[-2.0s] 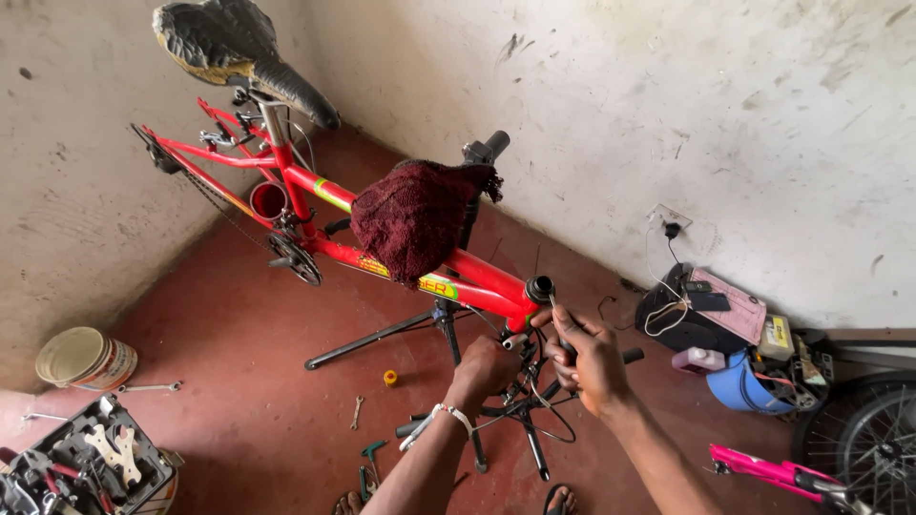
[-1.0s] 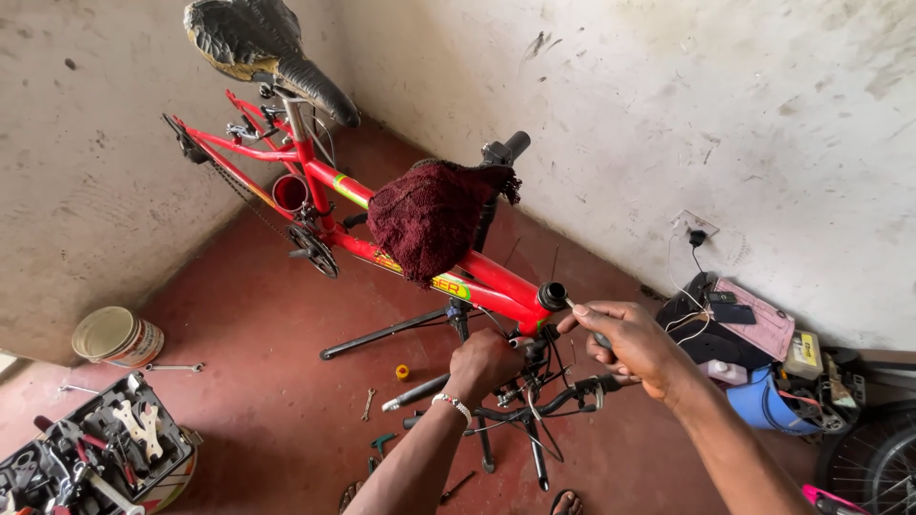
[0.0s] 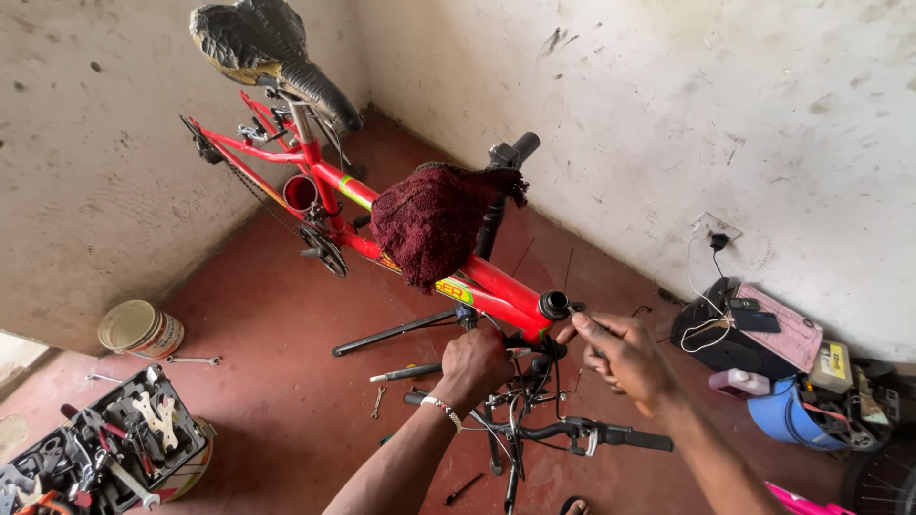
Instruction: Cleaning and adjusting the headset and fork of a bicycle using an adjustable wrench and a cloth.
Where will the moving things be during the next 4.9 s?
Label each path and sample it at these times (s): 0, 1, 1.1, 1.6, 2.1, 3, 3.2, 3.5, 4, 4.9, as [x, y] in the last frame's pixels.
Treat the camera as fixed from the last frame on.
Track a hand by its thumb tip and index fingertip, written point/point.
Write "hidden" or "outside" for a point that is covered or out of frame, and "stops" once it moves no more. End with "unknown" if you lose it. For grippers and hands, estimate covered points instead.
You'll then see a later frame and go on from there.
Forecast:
black-handled screwdriver: [591, 333] [582, 309] [574, 310] [580, 306] [575, 372] [545, 362] [539, 363] [539, 364] [540, 344] [559, 367]
adjustable wrench: [429, 369] [431, 395] [438, 409] [471, 435] [495, 392] [504, 374] stops
left hand: [500, 366]/[493, 360] [512, 366]/[495, 365] [503, 369]/[496, 366] [529, 395]/[518, 390] [526, 367]/[527, 367] [529, 373]/[528, 379] [525, 376]/[528, 375] [524, 373]/[525, 375] [530, 373]/[527, 387] [530, 368]/[525, 377]
right hand: [575, 313]/[583, 350] [548, 311]/[557, 293] [546, 312]/[557, 296] [547, 321]/[544, 292] [571, 352]/[548, 347] [547, 335]/[530, 347] [544, 338]/[526, 349] [542, 337]/[523, 348] [542, 340]/[524, 354] [558, 345]/[538, 358]

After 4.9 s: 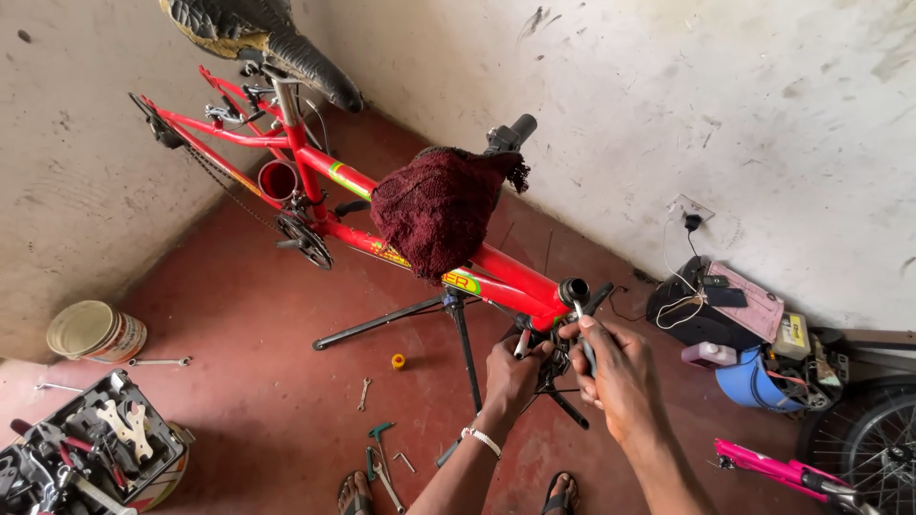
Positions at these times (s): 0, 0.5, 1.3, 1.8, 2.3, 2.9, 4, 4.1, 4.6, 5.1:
black-handled screwdriver: [587, 343] [580, 326] [591, 318] [570, 309] [560, 320] [561, 324] [588, 334] [584, 331] [591, 338] [589, 340]
adjustable wrench: [520, 352] [520, 352] [518, 345] [522, 347] [526, 348] [532, 349] [534, 354] [528, 346] [553, 382] [546, 383]
black bicycle fork: [547, 383] [546, 382] [545, 384] [550, 375] hidden hidden [532, 380] stops
left hand: [545, 346]/[539, 355] [551, 357]/[539, 356] [548, 355]/[536, 350] [546, 343]/[539, 344] [549, 373]/[552, 373] [530, 336]/[520, 329] [567, 342]/[558, 337] [560, 338]/[550, 325] [556, 340]/[547, 331] [550, 340]/[543, 329]
right hand: [586, 321]/[564, 335] [575, 322]/[564, 334] [588, 311]/[578, 336] [565, 308]/[550, 331] [552, 305]/[528, 328] [556, 312]/[539, 328] [581, 321]/[558, 328] [577, 318]/[556, 323] [585, 315]/[564, 326] [584, 314]/[563, 325]

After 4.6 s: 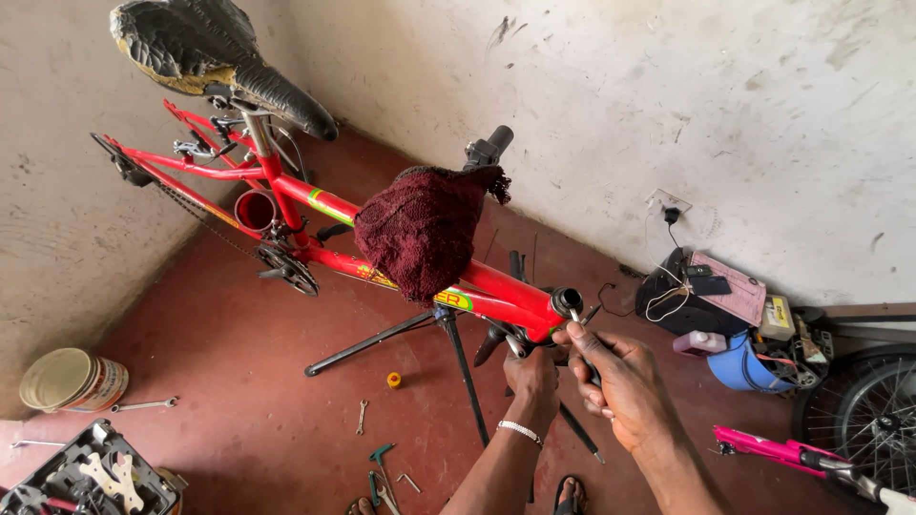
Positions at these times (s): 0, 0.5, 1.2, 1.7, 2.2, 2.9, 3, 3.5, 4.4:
black-handled screwdriver: [587, 352] [585, 354] [576, 337] [564, 340] [550, 341] [568, 341] [572, 341] [589, 351] [608, 346]
adjustable wrench: [551, 395] [545, 396] [548, 398] [520, 351] [525, 347] [525, 349] [527, 345] [528, 395] [478, 396]
black bicycle fork: [531, 391] [529, 392] [531, 392] [527, 390] hidden hidden hidden [522, 399] [555, 404]
left hand: [551, 352]/[542, 343] [545, 352]/[538, 341] [547, 354]/[545, 344] [545, 348]/[540, 346] [551, 348]/[549, 352] [551, 350]/[548, 348] [551, 346]/[546, 356] [548, 351]/[541, 347] [527, 360]/[517, 342]
right hand: [579, 329]/[558, 341] [578, 328]/[558, 340] [561, 337]/[549, 352] [545, 331]/[539, 342] [552, 317]/[534, 338] [551, 334]/[551, 336] [554, 330]/[552, 337] [590, 322]/[565, 334] [606, 311]/[588, 330]

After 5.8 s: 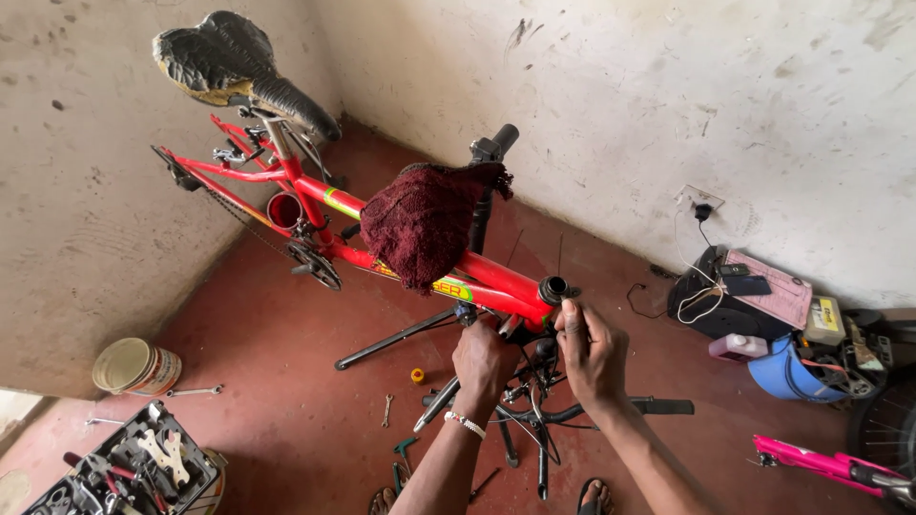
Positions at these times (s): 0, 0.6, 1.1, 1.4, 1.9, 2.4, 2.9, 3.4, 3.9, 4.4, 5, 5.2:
black-handled screwdriver: [572, 323] [585, 314] [577, 307] [578, 305] [586, 276] [588, 286] [576, 289] [564, 289] [609, 289] [580, 327] [578, 322] [561, 289]
right hand: [572, 305]/[556, 333] [575, 283]/[576, 325] [563, 271]/[589, 322] [563, 267]/[589, 320] [553, 289]/[561, 274] [561, 295]/[566, 263] [554, 289]/[560, 270] [549, 291]/[573, 282] [591, 282]/[590, 303] [574, 300]/[561, 324] [554, 297]/[564, 304] [537, 289]/[554, 269]

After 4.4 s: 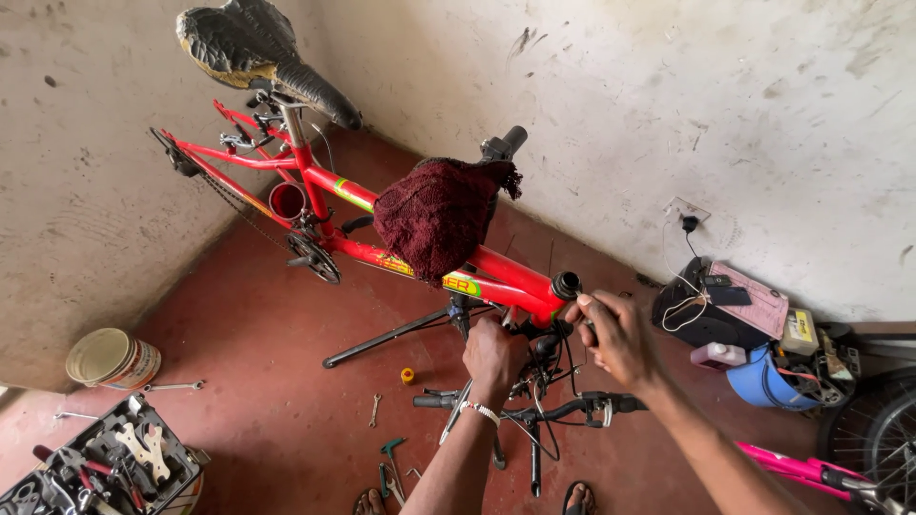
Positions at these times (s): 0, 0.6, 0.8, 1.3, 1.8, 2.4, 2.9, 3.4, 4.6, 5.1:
black-handled screwdriver: [588, 322] [590, 316] [572, 285] [585, 271] [581, 262] [584, 314] [575, 312] [566, 307] stops
adjustable wrench: [472, 385] [469, 382] [468, 380] [470, 383] [472, 382] [497, 325] [507, 345] [511, 351] [542, 399] [548, 405]
black bicycle fork: [535, 401] [531, 395] [532, 396] [533, 402] [532, 402] [528, 398] [539, 391] [543, 391] [526, 383] [526, 381]
left hand: [513, 340]/[514, 339] [509, 339]/[508, 334] [508, 340]/[508, 337] [511, 342]/[513, 338] [510, 343]/[508, 337] [512, 349]/[512, 346] [536, 359]/[520, 354] [548, 344]/[521, 351] [548, 340]/[541, 343] [548, 353]/[545, 344]
right hand: [584, 296]/[570, 319] [567, 291]/[575, 298] [549, 283]/[565, 265] [558, 289]/[567, 270] [553, 292]/[566, 272] [571, 312]/[564, 314] [565, 310]/[561, 304] [554, 302]/[549, 314] [553, 311]/[543, 320] [547, 304]/[536, 323]

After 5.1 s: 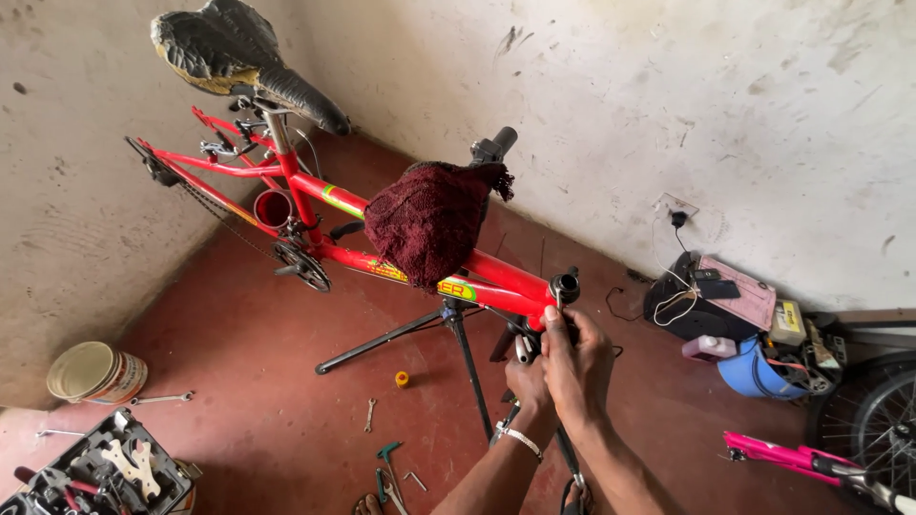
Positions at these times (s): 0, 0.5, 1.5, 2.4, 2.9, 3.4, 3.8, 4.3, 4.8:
black-handled screwdriver: [564, 318] [570, 324] [576, 327] [576, 299] [611, 353] [637, 395] [634, 411] [607, 372] [603, 367]
adjustable wrench: [551, 411] [556, 414] [538, 368] [534, 360] [562, 409] [550, 441] [570, 416] [584, 414] [584, 411]
black bicycle fork: [530, 389] [531, 392] [538, 391] [537, 387] [544, 380] [563, 369] [563, 369] hidden hidden
thin metal headset washer: [564, 288] [564, 288] [564, 288] [592, 290] [607, 291] [617, 339] [598, 350] [563, 347] hidden
left hand: [549, 358]/[545, 349] [549, 350]/[552, 340] [553, 347]/[565, 337] [568, 338]/[569, 346] [567, 335]/[562, 352] [526, 343]/[532, 353] [508, 321]/[539, 327] [512, 314]/[560, 309] [516, 313]/[567, 305]
right hand: [551, 313]/[540, 332] [555, 316]/[554, 316] [559, 315]/[561, 322] [565, 281]/[566, 264] [620, 282]/[597, 285] [634, 333]/[606, 325] [621, 344]/[610, 345] [562, 355]/[554, 345] [567, 355]/[552, 326]

